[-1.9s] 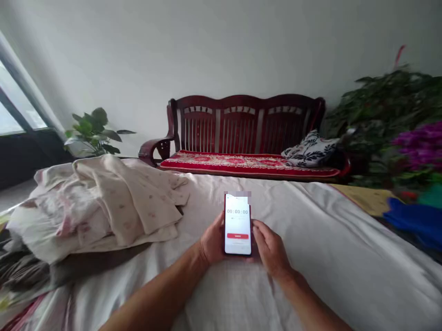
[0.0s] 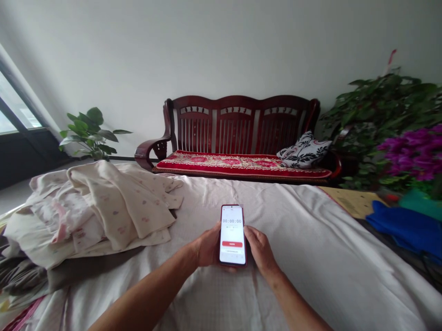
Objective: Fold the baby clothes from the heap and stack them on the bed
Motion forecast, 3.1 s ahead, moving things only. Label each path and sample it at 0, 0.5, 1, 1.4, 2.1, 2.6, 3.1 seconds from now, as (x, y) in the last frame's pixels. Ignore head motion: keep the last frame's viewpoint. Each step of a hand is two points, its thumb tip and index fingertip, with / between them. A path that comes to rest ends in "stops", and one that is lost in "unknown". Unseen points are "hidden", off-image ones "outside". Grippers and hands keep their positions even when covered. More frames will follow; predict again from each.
left hand: (229, 218)/(245, 239) (233, 230)/(235, 223) (231, 236)/(234, 219) (235, 241)/(234, 218) (235, 243)/(234, 219) (236, 243)/(234, 221) (241, 248)/(225, 218)

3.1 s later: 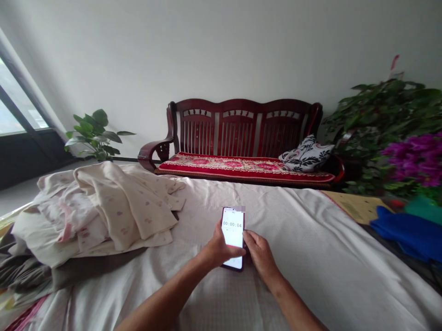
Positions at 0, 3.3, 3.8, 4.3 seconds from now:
right hand: (242, 230)/(240, 242) (224, 249)/(222, 248) (234, 244)/(232, 240) (240, 241)/(238, 238)

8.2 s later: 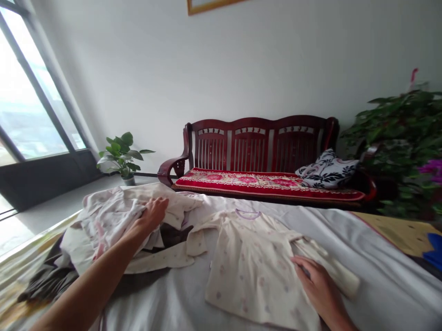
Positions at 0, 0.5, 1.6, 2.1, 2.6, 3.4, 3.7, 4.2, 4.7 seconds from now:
left hand: (161, 209)/(167, 208) (144, 225)/(146, 231) (201, 227)/(203, 222) (199, 214)/(207, 208) (202, 264)/(220, 254) (211, 281)/(212, 293) (222, 255)/(230, 257) (236, 266)/(243, 264) (216, 215)/(216, 213)
right hand: (297, 264)/(291, 259) (299, 264)/(293, 259) (334, 258)/(335, 258) (355, 235)/(348, 231) (331, 287)/(309, 274) (329, 315)/(320, 322) (302, 268)/(297, 260) (305, 265)/(299, 264) (289, 225)/(289, 227)

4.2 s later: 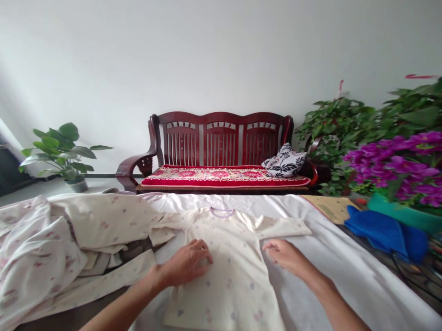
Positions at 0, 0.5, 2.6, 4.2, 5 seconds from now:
heap of baby clothes: (55, 257) (55, 257) (35, 267) (106, 234) (106, 234)
left hand: (205, 266)/(212, 262) (186, 215)/(186, 213) outside (144, 241)/(148, 240) (208, 238)/(211, 224)
right hand: (267, 249)/(263, 249) (255, 214)/(255, 216) (237, 236)/(233, 227) (277, 234)/(271, 228) (307, 222)/(305, 221)

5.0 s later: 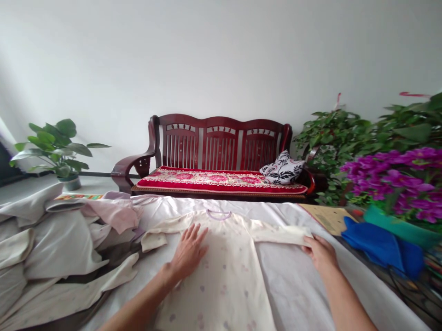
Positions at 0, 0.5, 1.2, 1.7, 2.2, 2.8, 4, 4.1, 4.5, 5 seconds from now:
cream baby shirt with purple collar: (218, 273) (218, 273) (215, 263) (215, 263) (215, 263) (214, 261) (218, 270) (218, 270) (218, 270) (217, 266)
left hand: (203, 245)/(207, 231) (205, 250)/(209, 236) (246, 237)/(246, 224) (253, 237)/(257, 227) (263, 238)/(258, 224) (265, 240)/(258, 223) (240, 242)/(244, 228) (212, 233)/(220, 221) (154, 233)/(157, 219) (145, 233)/(153, 234)
right hand: (304, 233)/(302, 231) (308, 238)/(310, 231) (269, 237)/(271, 226) (308, 239)/(309, 235) (304, 235)/(307, 235) (306, 234)/(308, 236) (303, 242)/(305, 236) (300, 238)/(303, 232) (247, 237)/(244, 228) (246, 242)/(243, 232)

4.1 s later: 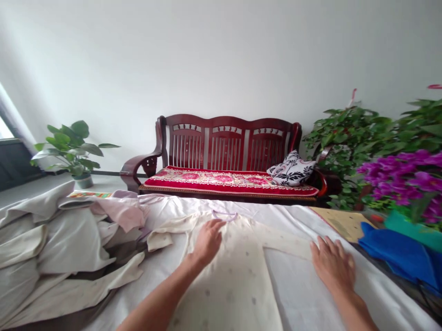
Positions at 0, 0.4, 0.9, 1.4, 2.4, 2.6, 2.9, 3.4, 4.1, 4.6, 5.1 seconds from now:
heap of baby clothes: (66, 252) (66, 252) (66, 252) (66, 252) (41, 258) (39, 260) (39, 258) (39, 252) (65, 242) stops
left hand: (218, 234)/(226, 222) (160, 232)/(163, 218) (151, 232)/(159, 233) (199, 227)/(199, 216) (149, 246)/(155, 245) (129, 244)/(137, 244) (136, 236)/(143, 236) (129, 225)/(144, 211) (209, 227)/(208, 215) (171, 228)/(173, 217) (161, 227)/(163, 216)
right hand: (313, 244)/(315, 237) (255, 240)/(251, 231) (253, 245)/(250, 235) (253, 246)/(250, 235) (253, 245)/(250, 235) (253, 245)/(251, 236) (254, 245)/(251, 235) (255, 246)/(251, 236) (254, 246)/(252, 233) (271, 244)/(270, 234) (301, 243)/(307, 238)

